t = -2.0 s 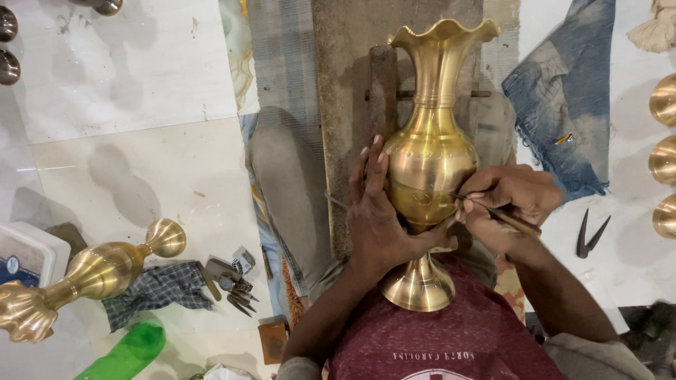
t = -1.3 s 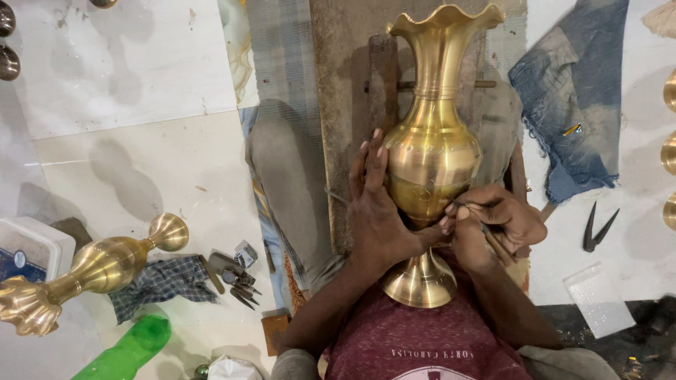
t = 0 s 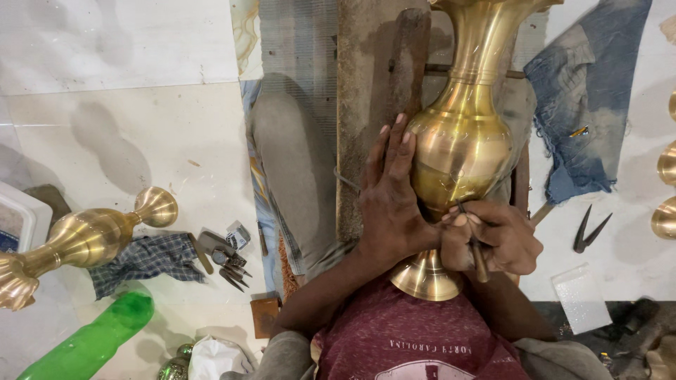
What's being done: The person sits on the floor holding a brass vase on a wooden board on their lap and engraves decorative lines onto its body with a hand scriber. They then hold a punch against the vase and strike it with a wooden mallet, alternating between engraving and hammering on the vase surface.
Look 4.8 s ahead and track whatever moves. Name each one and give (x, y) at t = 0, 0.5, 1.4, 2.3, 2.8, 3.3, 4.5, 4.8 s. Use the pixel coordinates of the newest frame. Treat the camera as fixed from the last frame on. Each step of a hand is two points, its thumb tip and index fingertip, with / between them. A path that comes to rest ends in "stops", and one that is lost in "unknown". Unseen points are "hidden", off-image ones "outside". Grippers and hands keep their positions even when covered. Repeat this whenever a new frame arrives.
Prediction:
large brass vase with fluted rim: (459, 151) (459, 151) (447, 151) (462, 155) (459, 152) (455, 148) (448, 155) (445, 157)
thin metal engraving tool: (476, 251) (531, 172) (540, 164) (572, 187) (553, 201) (543, 190) (511, 209) (512, 209)
left hand: (468, 211)/(407, 135) (467, 215)/(406, 131) (475, 211)/(402, 128) (461, 214)/(401, 125) (455, 212)/(398, 120) (456, 218)/(396, 119) (465, 219)/(402, 128) (460, 221)/(398, 129)
right hand: (461, 233)/(478, 213) (545, 177)/(554, 177) (515, 191)/(516, 184) (521, 198)/(526, 184) (500, 191)/(522, 191) (513, 175)/(517, 173) (462, 201)/(454, 208) (472, 190)/(480, 200)

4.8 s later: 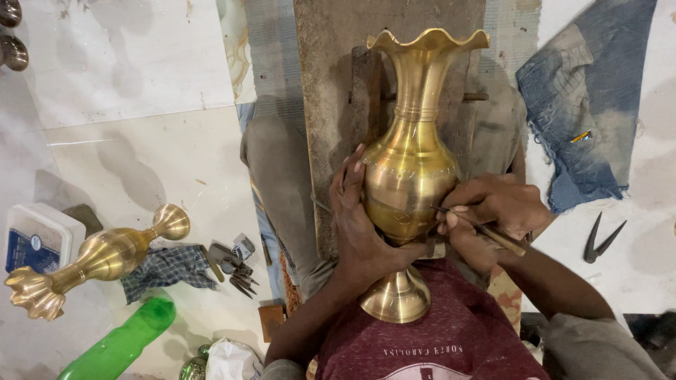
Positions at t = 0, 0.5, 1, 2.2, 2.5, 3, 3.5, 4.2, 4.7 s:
thin metal engraving tool: (486, 230) (485, 198) (473, 244) (471, 268) (463, 272) (448, 276) (429, 283) (489, 198) (504, 184)
left hand: (434, 242)/(357, 160) (430, 234)/(359, 158) (432, 232)/(376, 169) (440, 239)/(357, 172) (436, 235)/(361, 169) (433, 235)/(361, 171) (437, 245)/(362, 169) (433, 239)/(358, 165) (432, 238)/(354, 158)
right hand: (446, 211)/(455, 221) (469, 198)/(477, 208) (450, 222)/(460, 225) (467, 230)/(471, 232) (452, 233)/(457, 234) (425, 241)/(441, 252) (402, 240)/(424, 252) (497, 196)/(502, 205) (515, 184)/(519, 189)

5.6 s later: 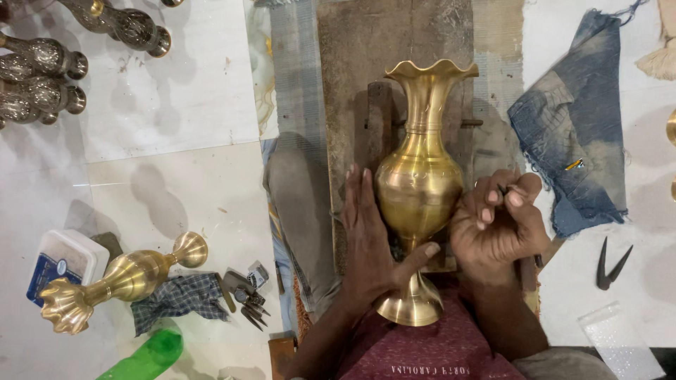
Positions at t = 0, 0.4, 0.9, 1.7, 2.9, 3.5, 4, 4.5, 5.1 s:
large brass vase with fluted rim: (418, 191) (418, 190) (417, 189) (417, 189) (411, 184) (425, 173) stops
thin metal engraving tool: (504, 191) (500, 192) (493, 188) (463, 287) (360, 174) (393, 177) (398, 182) (393, 183) (418, 182)
wooden stick mallet: (527, 274) (527, 274) (527, 274) (527, 274) (527, 274) (517, 215) (530, 181) (419, 137) (434, 158)
left hand: (439, 249)/(364, 175) (439, 245)/(365, 170) (434, 242)/(366, 166) (439, 296)/(440, 279) (376, 190)/(362, 159) (406, 186)/(402, 168) (401, 188)/(402, 174) (400, 184)/(387, 169) (399, 193)/(406, 181)
right hand: (515, 196)/(515, 204) (508, 201)/(514, 203) (503, 194)/(509, 198) (442, 297)/(445, 271) (396, 316)/(394, 299) (503, 233)/(526, 230) (515, 230)/(527, 204) (541, 184)/(522, 147) (548, 161)/(531, 141)

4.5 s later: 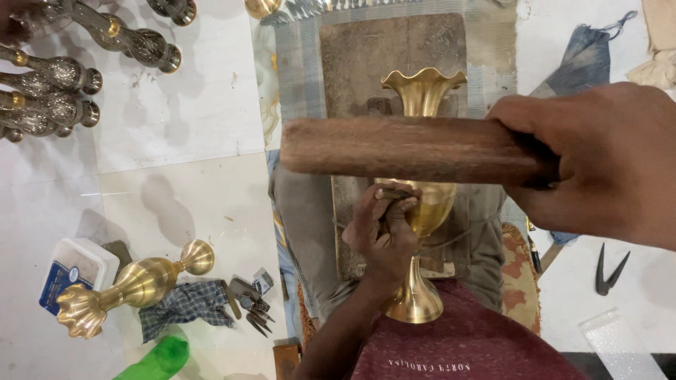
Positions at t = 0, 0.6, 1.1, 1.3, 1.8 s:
thin metal engraving tool: (394, 193) (418, 192) (437, 191) (458, 192) (469, 210)
wooden stick mallet: (417, 151) (432, 170) (534, 145) (609, 155) (580, 228)
left hand: (401, 194)/(388, 180) (400, 202)/(406, 191) (420, 213)/(441, 167) (424, 206)/(453, 180) (430, 193)/(482, 189)
right hand: (532, 194)/(514, 159) (538, 172)/(522, 154) (551, 209)/(549, 176) (536, 222)/(544, 204) (521, 247)/(535, 244)

